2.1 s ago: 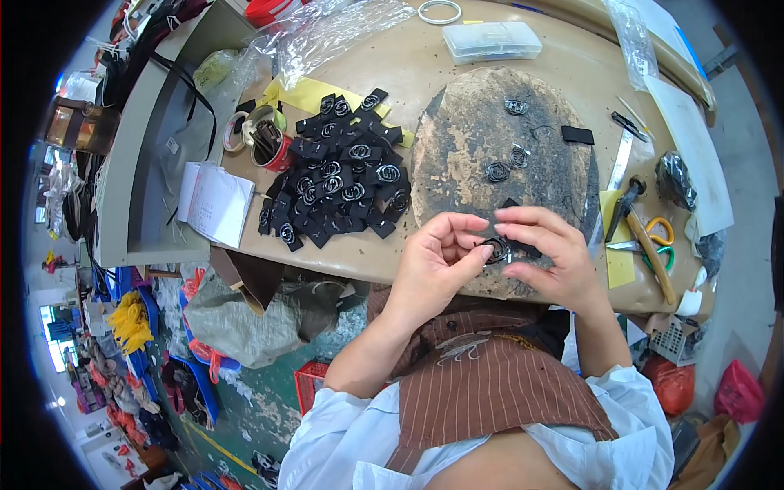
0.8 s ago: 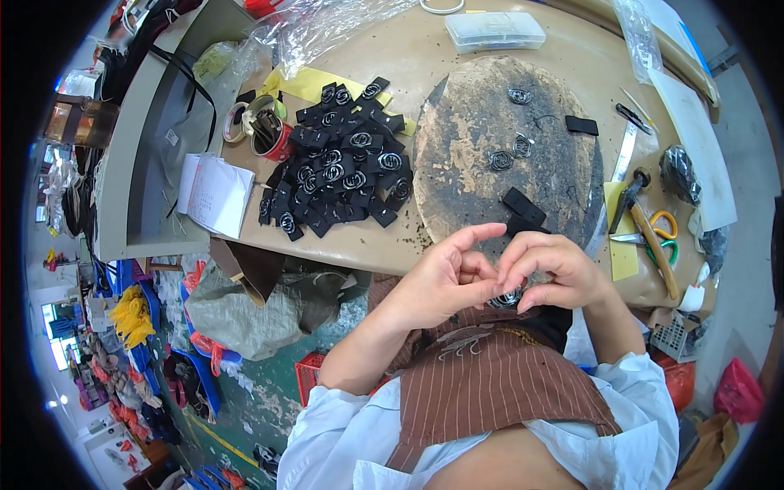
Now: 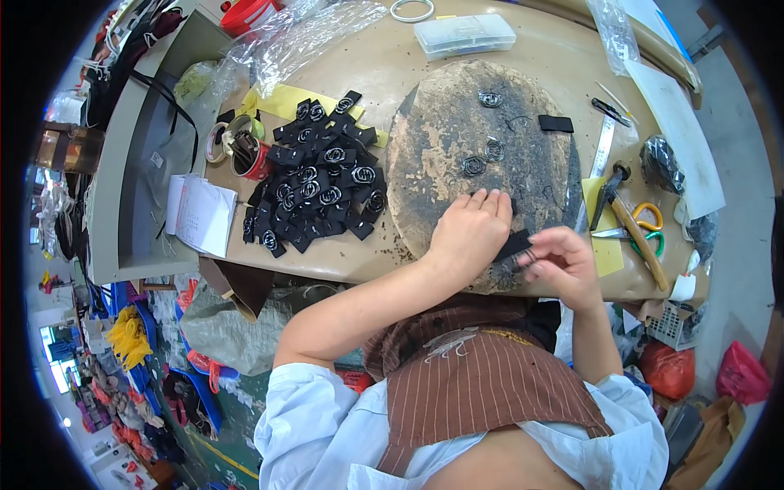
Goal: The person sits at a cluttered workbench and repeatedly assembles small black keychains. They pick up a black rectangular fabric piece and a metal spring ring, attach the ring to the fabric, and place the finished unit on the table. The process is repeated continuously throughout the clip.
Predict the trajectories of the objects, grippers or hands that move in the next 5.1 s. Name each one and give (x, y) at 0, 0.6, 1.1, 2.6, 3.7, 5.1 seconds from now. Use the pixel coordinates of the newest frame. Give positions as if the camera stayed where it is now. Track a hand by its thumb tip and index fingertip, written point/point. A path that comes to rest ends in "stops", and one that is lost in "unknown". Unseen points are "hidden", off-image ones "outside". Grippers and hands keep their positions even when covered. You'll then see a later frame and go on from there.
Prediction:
metal spiral ring: (523, 261) (512, 267) (495, 270) (477, 230) hidden hidden
black rectangular fabric piece: (511, 206) (497, 238) (494, 248) (475, 226) hidden (374, 170)
metal spiral ring: (494, 148) (494, 148) (494, 148) (494, 148) (495, 146) (467, 240)
left hand: (492, 217)/(499, 197) (484, 251)/(493, 220) (484, 265)/(495, 236) (471, 238)/(470, 230) (353, 175)/(331, 155) (464, 247)/(467, 223)
right hand: (535, 264)/(532, 240) (519, 275)/(524, 260) (504, 276)/(507, 261) (493, 229)/(483, 221) (502, 146)/(501, 133) (465, 273)/(477, 251)

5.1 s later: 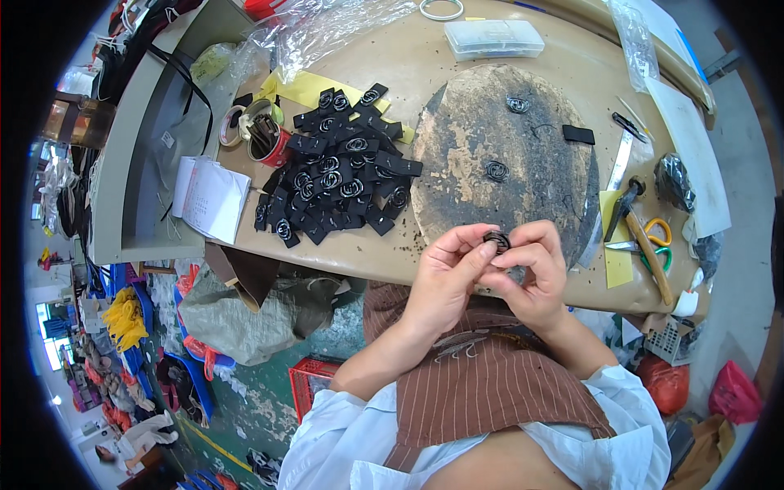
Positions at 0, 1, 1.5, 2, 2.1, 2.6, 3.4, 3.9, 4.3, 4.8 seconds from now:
metal spiral ring: (496, 243) (583, 300) (549, 279) (544, 273) (541, 275) (534, 272) (525, 274) (512, 273) (514, 263) hidden
black rectangular fabric piece: hidden (526, 247) (532, 250) (537, 261) (533, 264) (527, 274) (521, 272) (512, 270) (523, 254) hidden
left hand: (489, 250)/(492, 226) (524, 268)/(522, 237) (525, 249)/(534, 236) (524, 274)/(532, 251) (522, 276)/(531, 252) (520, 292)/(532, 252) (511, 283)/(512, 268) (497, 279)/(504, 257) (506, 265)/(507, 257) (372, 191)/(347, 173)
right hand: (489, 275)/(502, 254) (578, 325)/(587, 305) (551, 292)/(561, 278) (542, 285)/(552, 270) (540, 286)/(549, 271) (534, 280)/(538, 249) (525, 281)/(532, 261) (516, 279)/(525, 266) (522, 267)/(532, 256) (490, 270)/(486, 232)

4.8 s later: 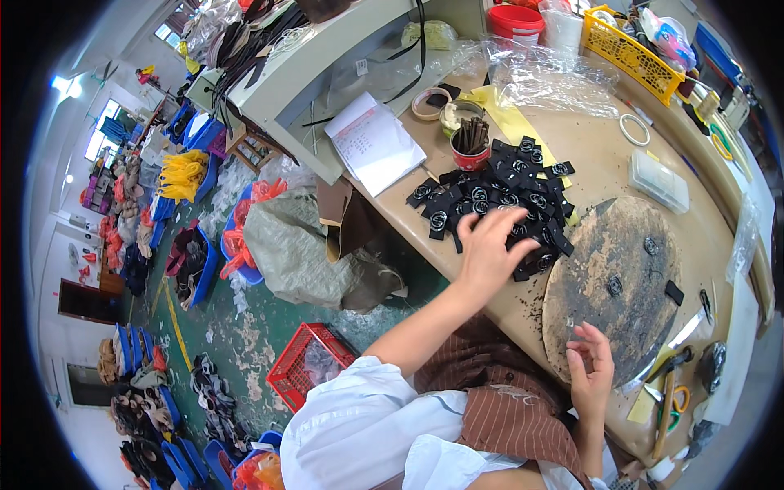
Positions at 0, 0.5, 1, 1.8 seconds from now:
red can of metal tools: (470, 146) (470, 146) (523, 100) (578, 122)
pile of black keychains: (500, 200) (500, 210) (515, 217) (508, 211)
left hand: (531, 244)/(522, 217) (460, 195)/(434, 174) (483, 209)/(460, 180) (449, 205)/(440, 183)
right hand: (572, 355)/(585, 326) (514, 206)/(518, 155) (514, 101)/(539, 69) (603, 227)/(612, 198)

